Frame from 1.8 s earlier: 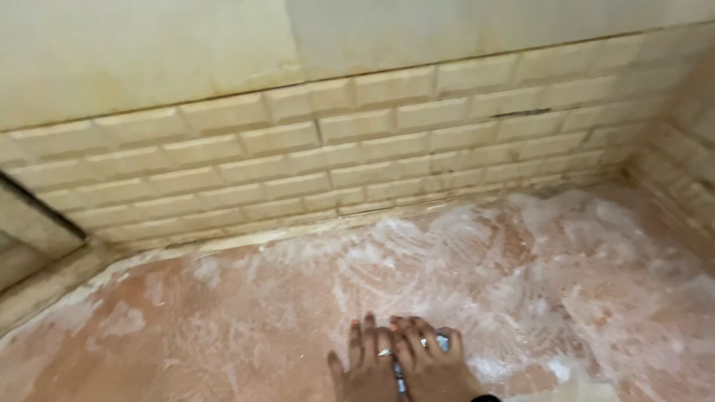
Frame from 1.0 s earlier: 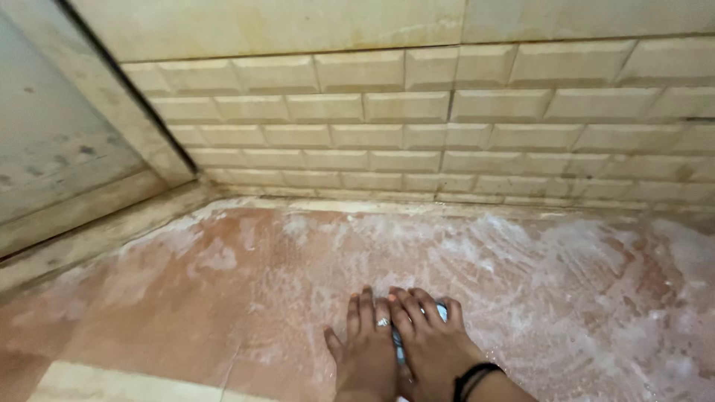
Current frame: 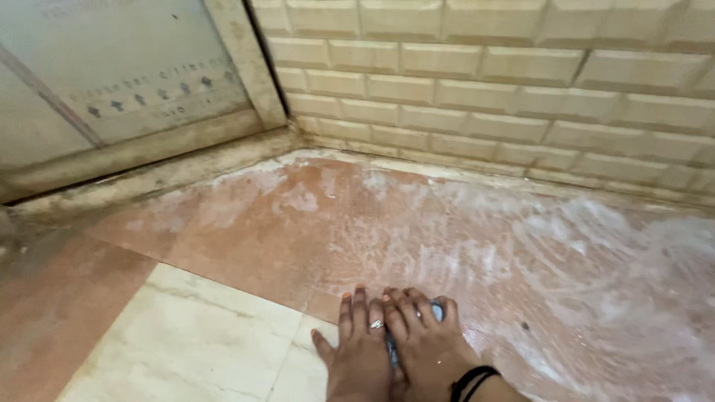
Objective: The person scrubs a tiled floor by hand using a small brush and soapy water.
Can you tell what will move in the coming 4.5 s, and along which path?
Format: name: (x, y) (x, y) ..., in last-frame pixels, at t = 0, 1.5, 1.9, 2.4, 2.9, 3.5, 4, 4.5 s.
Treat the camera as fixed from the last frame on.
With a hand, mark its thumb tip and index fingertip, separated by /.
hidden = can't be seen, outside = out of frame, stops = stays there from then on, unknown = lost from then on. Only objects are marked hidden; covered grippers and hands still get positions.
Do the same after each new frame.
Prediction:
blue scrub brush: (400, 333) (492, 348) (493, 295) (474, 335) (455, 297) (517, 282) (509, 311) (548, 250)
left hand: (394, 371)/(379, 295) (492, 387)/(463, 301) (490, 331)/(466, 258) (462, 365)/(446, 293) (447, 326)/(435, 262) (529, 312)/(493, 240) (518, 298)/(511, 264) (554, 263)/(553, 215)
right hand: (400, 375)/(390, 296) (489, 380)/(477, 299) (487, 333)/(481, 258) (467, 378)/(464, 294) (452, 337)/(450, 264) (510, 330)/(512, 250) (522, 310)/(526, 269) (530, 275)/(566, 213)

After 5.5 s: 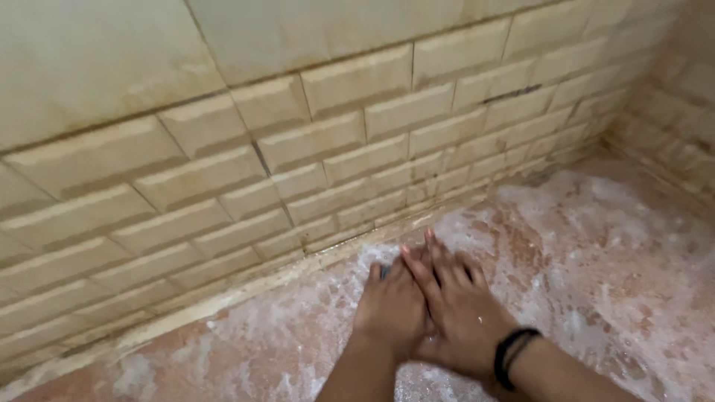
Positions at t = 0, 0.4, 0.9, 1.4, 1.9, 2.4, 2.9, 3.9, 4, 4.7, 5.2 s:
blue scrub brush: (416, 290) (452, 313) (449, 270) (411, 329) (382, 268) (443, 314) (484, 289) (583, 351) (586, 359) (561, 306) (552, 251)
left hand: (430, 312)/(425, 250) (468, 341)/(459, 279) (461, 292)/(454, 238) (433, 335)/(423, 278) (398, 303)/(386, 249) (482, 340)/(471, 288) (511, 309)/(503, 260) outside/(618, 331) outside/(626, 338) (604, 364)/(595, 295) (557, 287)/(559, 248)
right hand: (406, 344)/(414, 248) (454, 378)/(459, 287) (445, 323)/(453, 238) (421, 345)/(418, 292) (382, 317)/(383, 231) (476, 348)/(467, 290) (511, 342)/(504, 264) outside/(615, 328) outside/(617, 333) (609, 365)/(608, 302) (538, 305)/(570, 233)

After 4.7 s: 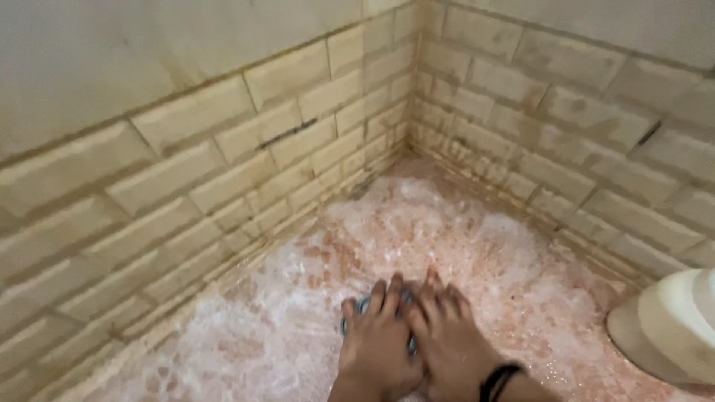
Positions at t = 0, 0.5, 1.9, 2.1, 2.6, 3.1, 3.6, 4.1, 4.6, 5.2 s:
blue scrub brush: (384, 319) (371, 266) (314, 233) (319, 231) (367, 227) (405, 264) (412, 220) (440, 261) (464, 270) (498, 245)
left hand: (419, 362)/(410, 299) (381, 302)/(381, 263) (326, 255)/(329, 228) (335, 256)/(337, 227) (388, 260)/(387, 233) (424, 287)/(423, 279) (430, 241)/(430, 222) (463, 286)/(463, 267) (484, 294)/(482, 271) (515, 273)/(511, 255)
right hand: (427, 359)/(416, 304) (367, 325)/(383, 249) (305, 284)/(326, 214) (320, 277)/(338, 216) (368, 271)/(385, 207) (416, 314)/(428, 250) (417, 266)/(435, 207) (455, 314)/(468, 253) (485, 310)/(485, 262) (496, 299)/(516, 234)

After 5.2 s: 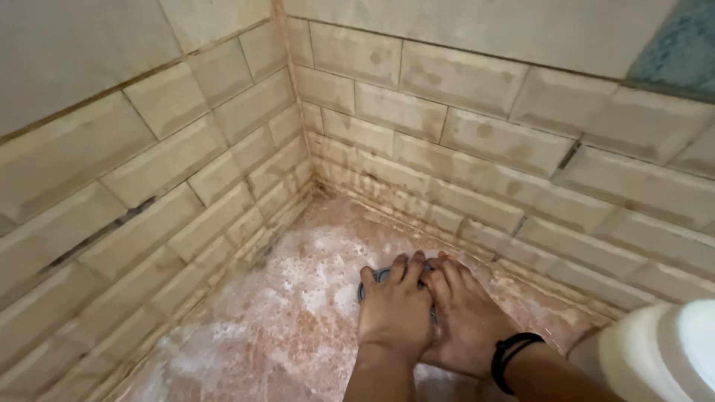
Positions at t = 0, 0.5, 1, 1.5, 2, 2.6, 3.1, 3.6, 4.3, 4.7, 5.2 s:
blue scrub brush: (400, 290) (434, 325) (460, 335) (492, 327) (500, 365) outside outside stops
cream plastic jar with white lid: (654, 357) (654, 357) (654, 357) (654, 357) (654, 357) (654, 357) (650, 341) (618, 327) (437, 262) (407, 261) (409, 276)
left hand: (424, 317)/(421, 292) (471, 345)/(473, 313) (490, 355)/(487, 327) (524, 369)/(517, 337) outside/(526, 370) outside/(593, 375) outside outside (490, 347)/(467, 250) (439, 348)/(428, 241) outside/(495, 327)
right hand: (409, 353)/(423, 266) (469, 354)/(468, 310) (489, 389)/(488, 318) (502, 383)/(516, 304) outside/(533, 346) outside/(557, 398) outside outside (497, 306)/(496, 259) (445, 323)/(456, 262) (506, 399)/(492, 317)

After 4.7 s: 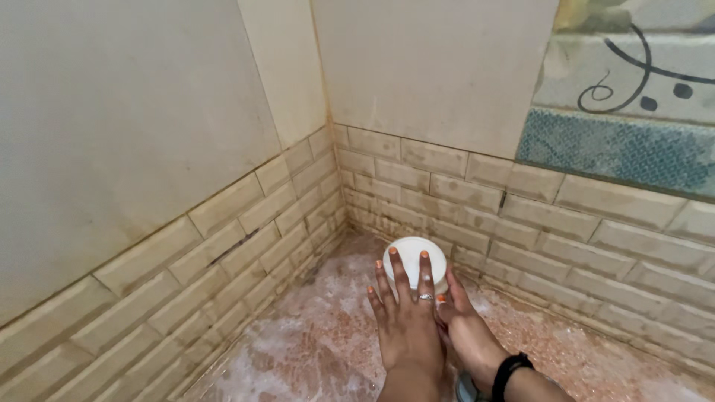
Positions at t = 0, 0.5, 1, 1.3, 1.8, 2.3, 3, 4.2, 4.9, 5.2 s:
blue scrub brush: (466, 389) (466, 389) (506, 368) (517, 328) (558, 399) (568, 377) (592, 369) (519, 381) outside outside
left hand: (432, 317)/(421, 249) (483, 358)/(465, 303) (536, 381)/(515, 338) (550, 338)/(527, 304) outside/(559, 358) (607, 400)/(573, 349) (639, 392)/(600, 336) (502, 391)/(485, 353) outside/(472, 377) outside
right hand: (436, 304)/(446, 270) (477, 354)/(469, 304) (536, 381)/(534, 341) (550, 331)/(540, 303) outside/(581, 370) (601, 393)/(588, 355) (623, 376)/(607, 338) outside/(506, 361) outside/(489, 383) outside

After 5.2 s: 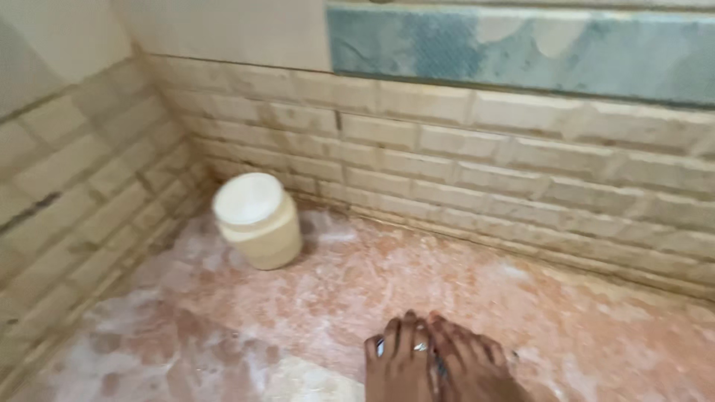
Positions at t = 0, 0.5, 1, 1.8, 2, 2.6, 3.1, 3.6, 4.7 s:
blue scrub brush: (416, 353) (476, 302) (498, 375) (543, 379) (565, 334) (571, 347) (577, 297) (573, 270) (655, 301)
left hand: (433, 355)/(418, 317) (497, 309)/(481, 276) (520, 385)/(492, 342) (562, 393)/(542, 343) (581, 350)/(558, 297) (603, 372)/(580, 315) (602, 314)/(573, 269) (599, 293)/(594, 249) (696, 315)/(669, 278)
right hand: (438, 375)/(434, 317) (505, 326)/(497, 279) (530, 400)/(515, 350) outside/(569, 362) (574, 379)/(574, 315) (605, 381)/(603, 327) (602, 325)/(601, 275) (597, 305)/(591, 267) (689, 330)/(689, 297)

